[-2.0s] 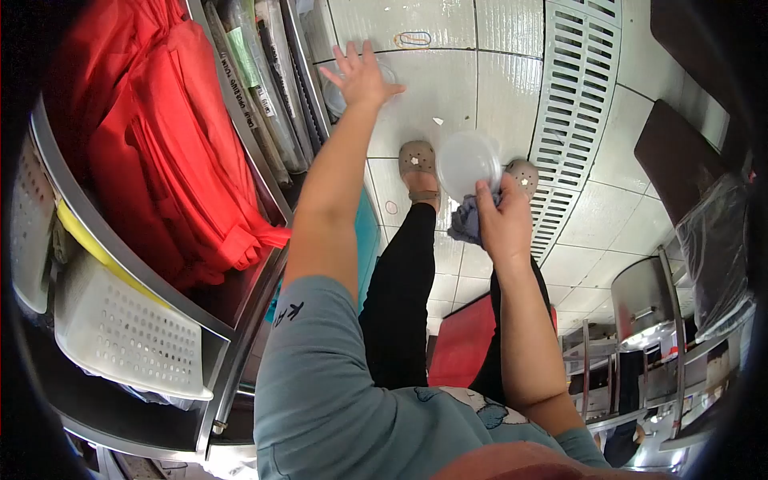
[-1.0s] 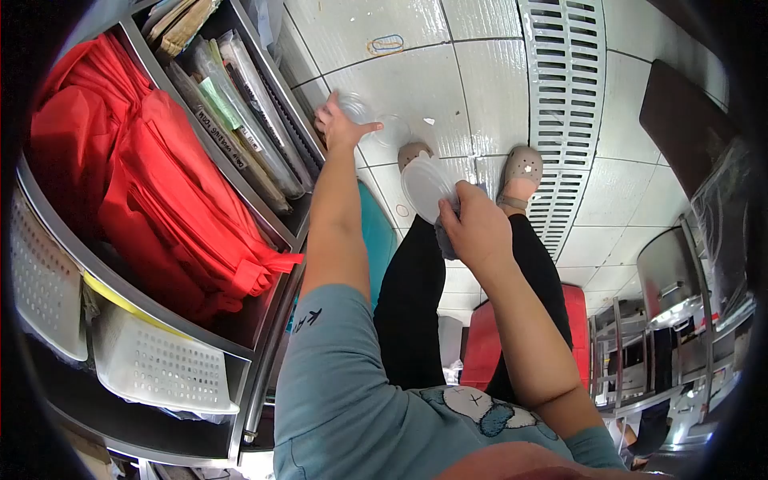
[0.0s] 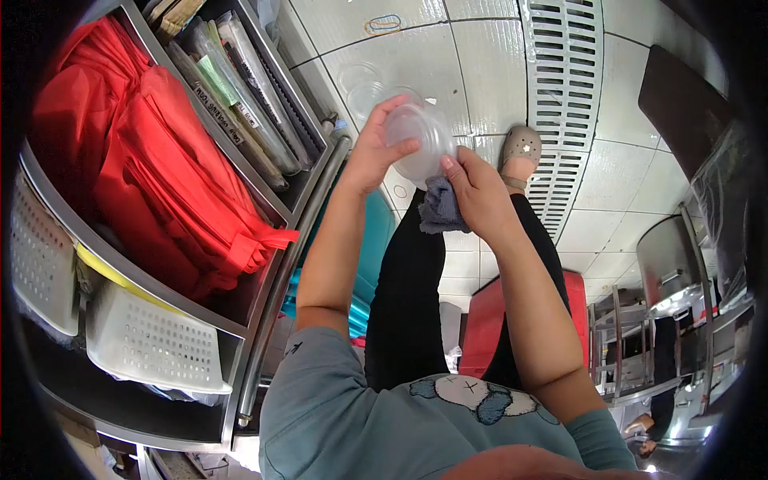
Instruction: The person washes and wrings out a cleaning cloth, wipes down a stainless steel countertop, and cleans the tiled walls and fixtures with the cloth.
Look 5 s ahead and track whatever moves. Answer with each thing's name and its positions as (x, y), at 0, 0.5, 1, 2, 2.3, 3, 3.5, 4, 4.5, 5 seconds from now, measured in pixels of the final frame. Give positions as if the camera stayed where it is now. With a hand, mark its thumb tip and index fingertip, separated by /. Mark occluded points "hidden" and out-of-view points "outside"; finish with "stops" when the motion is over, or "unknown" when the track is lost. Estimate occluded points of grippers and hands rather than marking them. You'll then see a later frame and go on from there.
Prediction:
blue-gray cleaning cloth: (442, 206) (498, 183) (492, 187) (489, 190) (486, 192) (486, 193) (462, 398) hidden hidden hidden
stack of clear plastic lids: (421, 144) (440, 180) (435, 192) (429, 193) (428, 196) (424, 201) (450, 410) hidden hidden hidden
clear round plastic lid: (360, 86) (360, 86) (366, 83) (437, 112) (433, 112) (417, 119) (353, 469) hidden hidden hidden
clear round plastic lid: (399, 101) (399, 101) (399, 101) (399, 101) (447, 120) (428, 134) hidden hidden hidden hidden
left hand: (420, 146)/(407, 99) (386, 119)/(359, 80) (374, 101)/(339, 75) (432, 132)/(441, 93) (425, 132)/(438, 95) (422, 133)/(405, 105) (370, 395)/(329, 302) unknown
right hand: (443, 161)/(452, 171) (449, 194)/(466, 179) (442, 200)/(465, 193) (437, 205)/(457, 194) (436, 208)/(453, 194) (435, 215)/(450, 194) (467, 461)/(496, 409) unknown

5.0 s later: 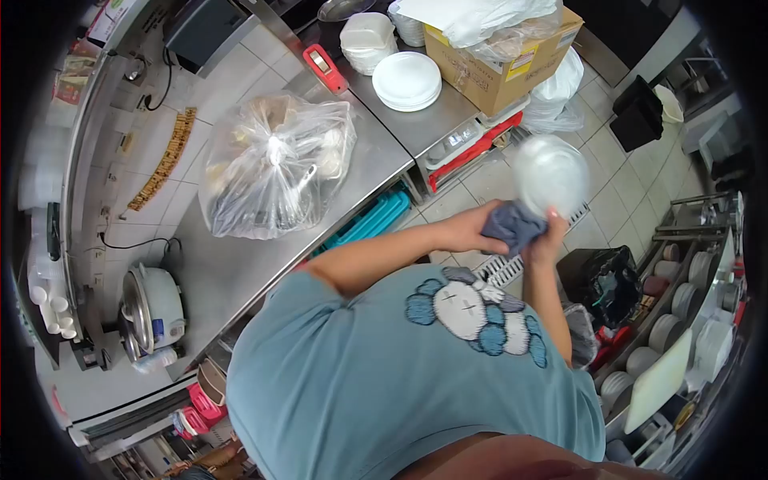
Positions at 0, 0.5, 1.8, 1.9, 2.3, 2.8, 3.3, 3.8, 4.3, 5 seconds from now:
blue-gray cleaning cloth: (514, 226) (367, 193) (336, 137) (336, 137) (336, 137) (338, 132) (355, 137) (407, 132) (508, 176) (500, 162)
stack of clear plastic lids: (551, 175) (410, 165) hidden hidden hidden hidden hidden hidden hidden hidden
left hand: (503, 252)/(512, 205) (329, 187)/(363, 175) unknown
right hand: (548, 209)/(548, 186) (431, 183)/(422, 158) (370, 138)/(365, 138) (385, 142)/(380, 142) (393, 141)/(392, 144) (359, 163)/(372, 141) (369, 158)/(371, 157) (463, 126)/(448, 127) (536, 165)/(531, 165) (523, 204)/(523, 208)

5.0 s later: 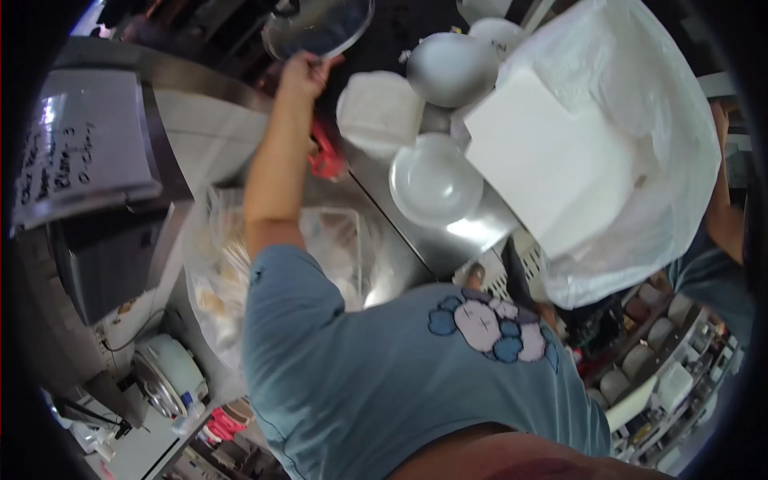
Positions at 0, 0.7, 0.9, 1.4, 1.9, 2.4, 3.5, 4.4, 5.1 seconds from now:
blue-gray cleaning cloth: (530, 302) (526, 290) (535, 301) (502, 412) (402, 330) (392, 287) (411, 322) (403, 332) (431, 281)
stainless steel bowl: (318, 22) (332, 206) (387, 270) (404, 267) stops
dark blue rag: hidden (347, 249) (397, 293) (409, 280) (415, 338) stops
left hand: (313, 58)/(327, 55) (306, 277)/(324, 270) (372, 325)/(376, 316) (403, 310)/(404, 297) (385, 299)/(370, 282) (420, 298)/(418, 268) (391, 282)/(384, 274) (359, 312)/(354, 292) (411, 284)/(419, 263)
right hand: (537, 300)/(535, 298) (530, 297)/(533, 279) (533, 285)/(537, 276) (516, 353)/(512, 334) (405, 301)/(405, 282) (434, 279)/(432, 272) (413, 278)/(428, 261) (407, 332)/(404, 303) (425, 304)/(425, 291)

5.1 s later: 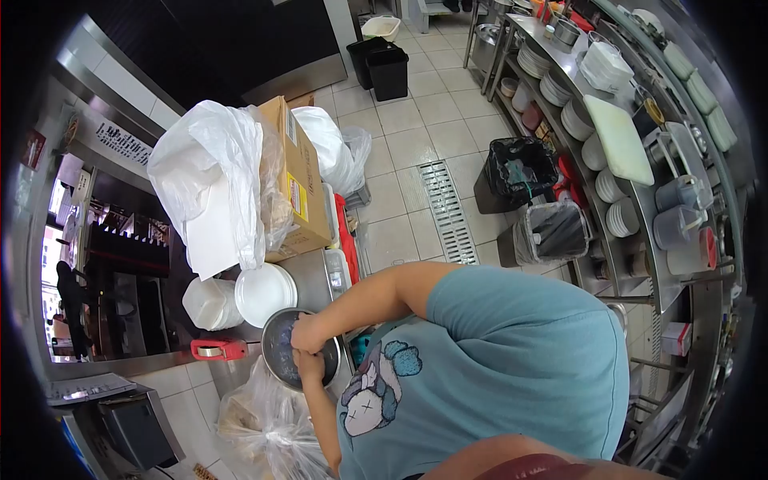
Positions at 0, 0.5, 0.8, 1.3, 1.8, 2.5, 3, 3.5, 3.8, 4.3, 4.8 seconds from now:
blue-gray cleaning cloth: (288, 336) (289, 345) (256, 367) (280, 371) (301, 361) (288, 360) (283, 360) (280, 361) (277, 361) outside outside
left hand: (316, 351)/(305, 337) (282, 351)/(280, 352) (224, 378)/(222, 373) (263, 373)/(272, 358) (278, 366)/(278, 362) (302, 346)/(298, 346) (301, 344)/(299, 349) (303, 357)/(294, 360) (296, 361)/(276, 372) outside outside
right hand: (315, 350)/(310, 344) (320, 366)/(290, 346) (298, 372)/(287, 358) (273, 374)/(268, 372) (276, 357)/(278, 361) (268, 375)/(272, 371) (259, 361)/(277, 360) (265, 344)/(277, 347) (248, 352)/(261, 357) outside outside

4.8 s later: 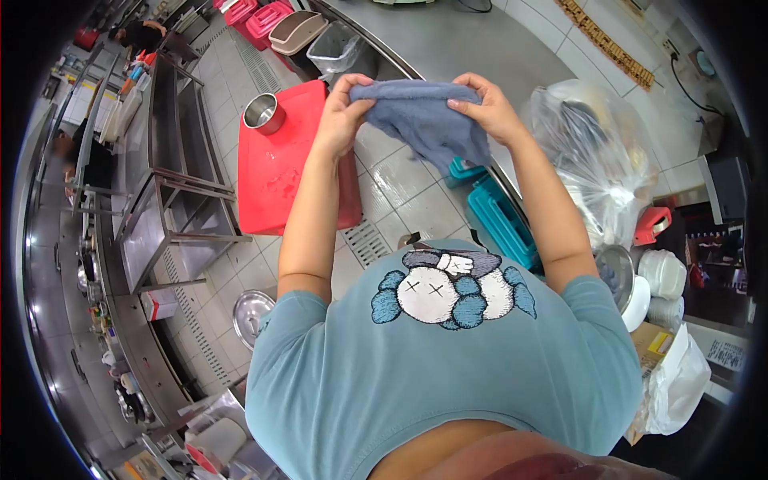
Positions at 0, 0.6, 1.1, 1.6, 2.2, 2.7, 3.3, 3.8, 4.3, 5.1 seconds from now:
blue-gray cleaning cloth: (422, 118) (371, 106) (437, 74) (457, 40) (397, 13) (491, 25) (579, 95) (528, 68) (398, 81) (480, 64)
left hand: (377, 106)/(375, 88) (430, 81)/(428, 73) (436, 48)/(438, 45) (461, 26)/(467, 13) (408, 10)/outside (520, 31)/(516, 20) (599, 115)/(607, 117) (524, 83)/(535, 86) (405, 75)/(409, 72) (492, 78)/(502, 67)
right hand: (450, 102)/(448, 93) (448, 96)/(435, 97) (451, 69)/(448, 75) (486, 44)/(500, 37) (468, 58)/(475, 54) (474, 75)/(478, 75) (462, 167)/(466, 166) (478, 130)/(481, 129) (499, 158)/(499, 156) (462, 285)/(465, 289)

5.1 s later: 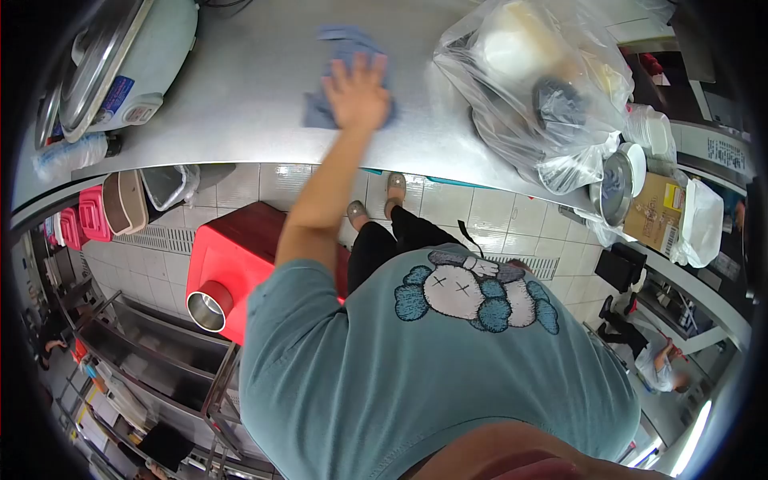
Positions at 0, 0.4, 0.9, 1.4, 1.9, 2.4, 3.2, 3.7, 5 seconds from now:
blue-gray cleaning cloth: (348, 79) (440, 150) (211, 99) (270, 54) (237, 88) outside outside outside outside
left hand: (380, 87)/(378, 57) (453, 187)/(473, 172) (222, 98)/(215, 97) (278, 40)/(281, 35) (227, 94)/(230, 79) outside outside outside outside
right hand: (500, 271)/(503, 269) (502, 231)/(503, 228) (462, 198)/(456, 195) unknown

